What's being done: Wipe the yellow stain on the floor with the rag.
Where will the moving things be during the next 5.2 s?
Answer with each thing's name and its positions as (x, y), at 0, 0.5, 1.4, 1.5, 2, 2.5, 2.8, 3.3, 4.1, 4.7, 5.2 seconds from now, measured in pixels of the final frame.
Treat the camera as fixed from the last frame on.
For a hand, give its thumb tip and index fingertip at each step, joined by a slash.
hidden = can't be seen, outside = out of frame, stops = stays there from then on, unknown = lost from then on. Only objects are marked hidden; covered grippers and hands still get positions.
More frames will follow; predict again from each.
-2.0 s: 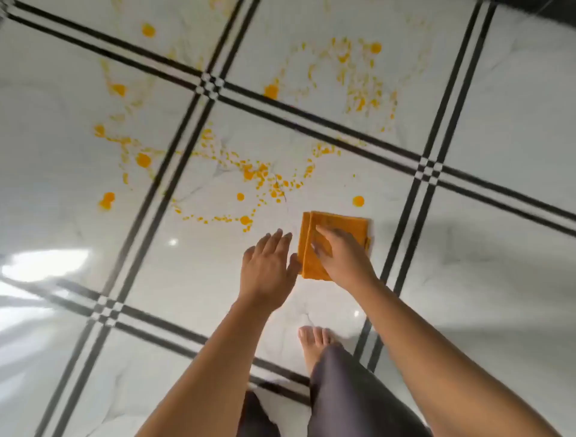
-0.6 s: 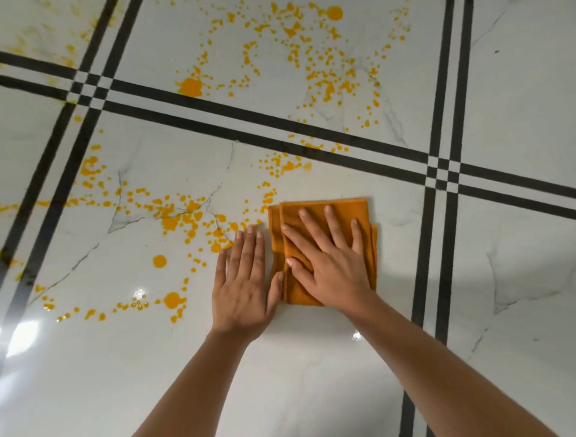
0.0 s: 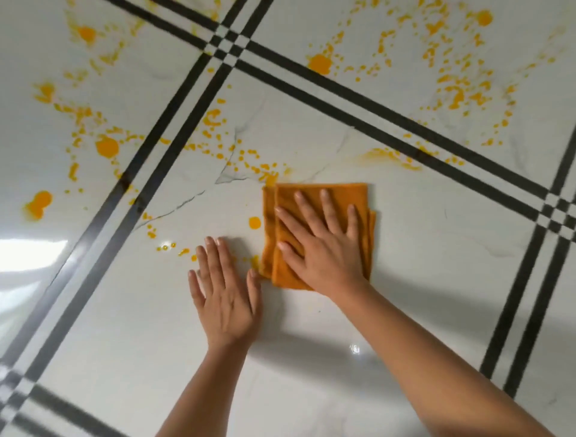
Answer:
orange rag: (319, 236) (286, 211) (218, 256) (231, 244) (181, 220) (191, 243) (174, 208) (212, 225) (358, 163) (419, 153) (467, 111)
left hand: (248, 267)/(215, 241) (199, 291)/(161, 269) (152, 286)/(114, 259) (137, 288)/(100, 259) (131, 299)/(96, 277) (225, 229)/(186, 197) (211, 192)/(172, 162) (253, 221)/(223, 179) (402, 171)/(384, 124) (462, 169)/(456, 122) (517, 121)/(510, 79)
right hand: (284, 240)/(285, 205) (251, 220)/(249, 188) (191, 278)/(174, 248) (203, 265)/(188, 234) (148, 239)/(140, 203) (255, 190)/(265, 156) (262, 193)/(274, 161) (273, 193)/(285, 161) (461, 189)/(496, 170) (473, 186)/(498, 172) (536, 137)/(546, 128)

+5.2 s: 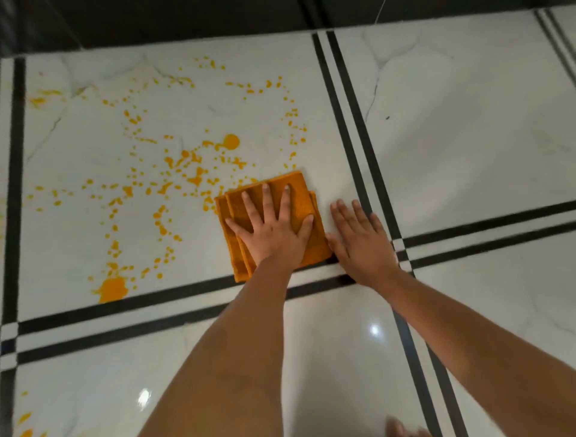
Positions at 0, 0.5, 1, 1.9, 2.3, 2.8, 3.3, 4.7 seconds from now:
orange rag: (273, 226) (265, 190) (274, 243) (250, 215) (269, 173) (265, 129) (256, 94) (216, 183)
left hand: (312, 213)/(284, 182) (302, 183)/(280, 151) (312, 233)/(284, 202) (286, 205)/(262, 171) (307, 167)/(287, 133) (299, 125)/(277, 95) (292, 85)/(267, 58) (253, 171)/(222, 142)
right hand: (330, 232)/(335, 201) (328, 224)/(331, 197) (329, 226)/(332, 198) (316, 175)/(322, 150) (321, 151)/(325, 126) (316, 113)/(317, 89) (316, 109)/(318, 88) (274, 156)/(276, 133)

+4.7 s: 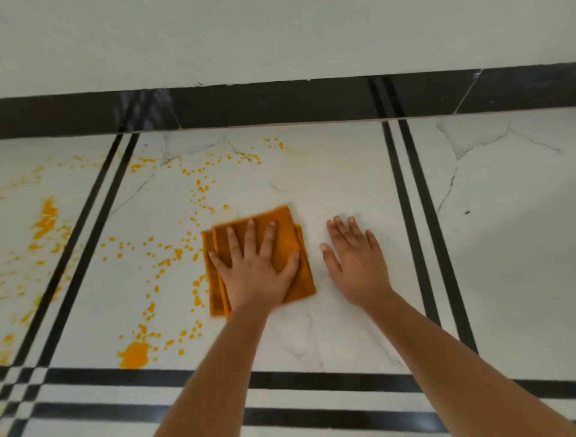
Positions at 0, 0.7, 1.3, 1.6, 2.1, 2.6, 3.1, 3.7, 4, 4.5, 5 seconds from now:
orange rag: (257, 261) (247, 185) (259, 169) (260, 163) (257, 165) (241, 258) (236, 259) (208, 280) (207, 280) (166, 258) (132, 353)
left hand: (298, 255)/(272, 220) (279, 174)/(259, 150) (292, 164)/(277, 137) (293, 157)/(278, 132) (290, 159)/(274, 134) (277, 250)/(258, 216) (178, 272)/(167, 245) (97, 343)/(88, 314) (102, 362)/(94, 324) (105, 368)/(81, 353) (95, 436)/(49, 436)
right hand: (323, 243)/(330, 216) (300, 188)/(311, 167) (298, 187)/(313, 168) (298, 190)/(314, 169) (295, 190)/(313, 169) (294, 207)/(309, 190) (242, 228)/(243, 227) (173, 272)/(202, 239) (160, 283)/(183, 245) (138, 282)/(133, 253) (103, 401)/(80, 362)

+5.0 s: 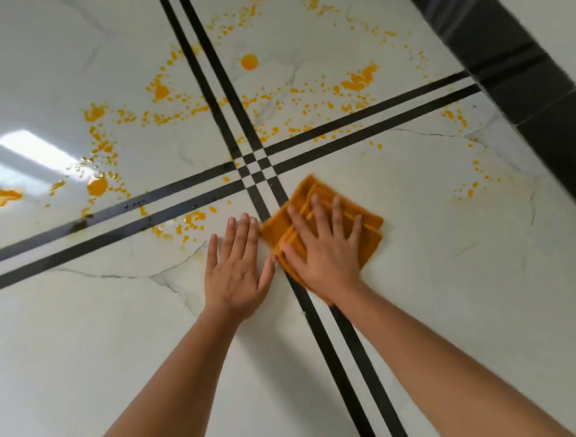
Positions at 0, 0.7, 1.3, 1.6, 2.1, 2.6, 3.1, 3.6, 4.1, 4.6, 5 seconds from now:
orange rag: (322, 236) (306, 256) (192, 225) (153, 212) (133, 215) (116, 232) (126, 218) (186, 246) (305, 196) (431, 198) (491, 182)
left hand: (271, 253)/(251, 216) (239, 282)/(210, 250) (109, 275)/(69, 251) (105, 279)/(66, 258) (35, 267)/outside (46, 281)/(16, 257) (49, 299)/(14, 277) (117, 294)/(83, 261) (259, 248)/(234, 209) (372, 210)/(357, 169) (433, 174)/(415, 134)
right hand: (286, 238)/(295, 200) (272, 279)/(265, 234) (152, 243)/(152, 202) (112, 232)/(108, 194) (91, 232)/(91, 195) (82, 253)/(69, 222) (83, 236)/(75, 206) (153, 269)/(142, 238) (272, 198)/(274, 168) (403, 194)/(406, 169) (462, 163)/(482, 146)

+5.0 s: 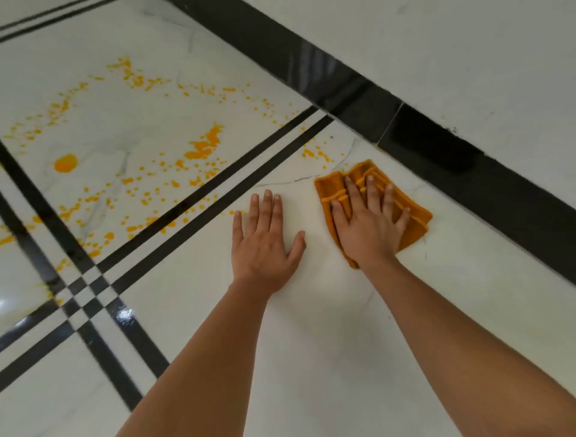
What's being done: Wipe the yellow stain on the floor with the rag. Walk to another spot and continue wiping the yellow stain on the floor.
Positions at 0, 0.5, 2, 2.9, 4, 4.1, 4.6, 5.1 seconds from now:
orange rag: (371, 212) (335, 167) (343, 201) (237, 343) hidden hidden hidden hidden
left hand: (300, 231)/(273, 189) (301, 194)/(268, 159) (299, 195)/(270, 159) (145, 342)/(143, 266) unknown
right hand: (334, 202)/(350, 176) (310, 165)/(311, 142) (311, 196)/(316, 179) (241, 289)/(258, 271) unknown

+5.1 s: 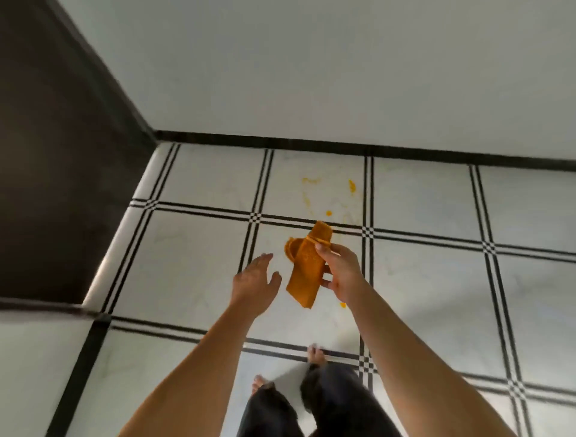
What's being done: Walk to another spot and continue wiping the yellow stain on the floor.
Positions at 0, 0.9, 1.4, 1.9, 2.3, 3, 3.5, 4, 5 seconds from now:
orange rag: (308, 264) (340, 285) (355, 276) (345, 270) (349, 261) (353, 265) (343, 268) (351, 297) (338, 297)
left hand: (277, 267)/(269, 246) (322, 275)/(322, 265) (319, 271)/(319, 260) (321, 258)/(319, 246) (322, 254)/(320, 243) (322, 255)/(320, 244) (321, 257)/(320, 247) (323, 277)/(325, 265) (317, 279)/(319, 268)
right hand: (314, 244)/(320, 243) (336, 279)/(348, 273) (346, 267)/(354, 260) (335, 264)/(340, 255) (340, 255)/(344, 246) (344, 256)/(350, 250) (333, 265)/(335, 255) (343, 291)/(349, 282) (328, 290)/(334, 282)

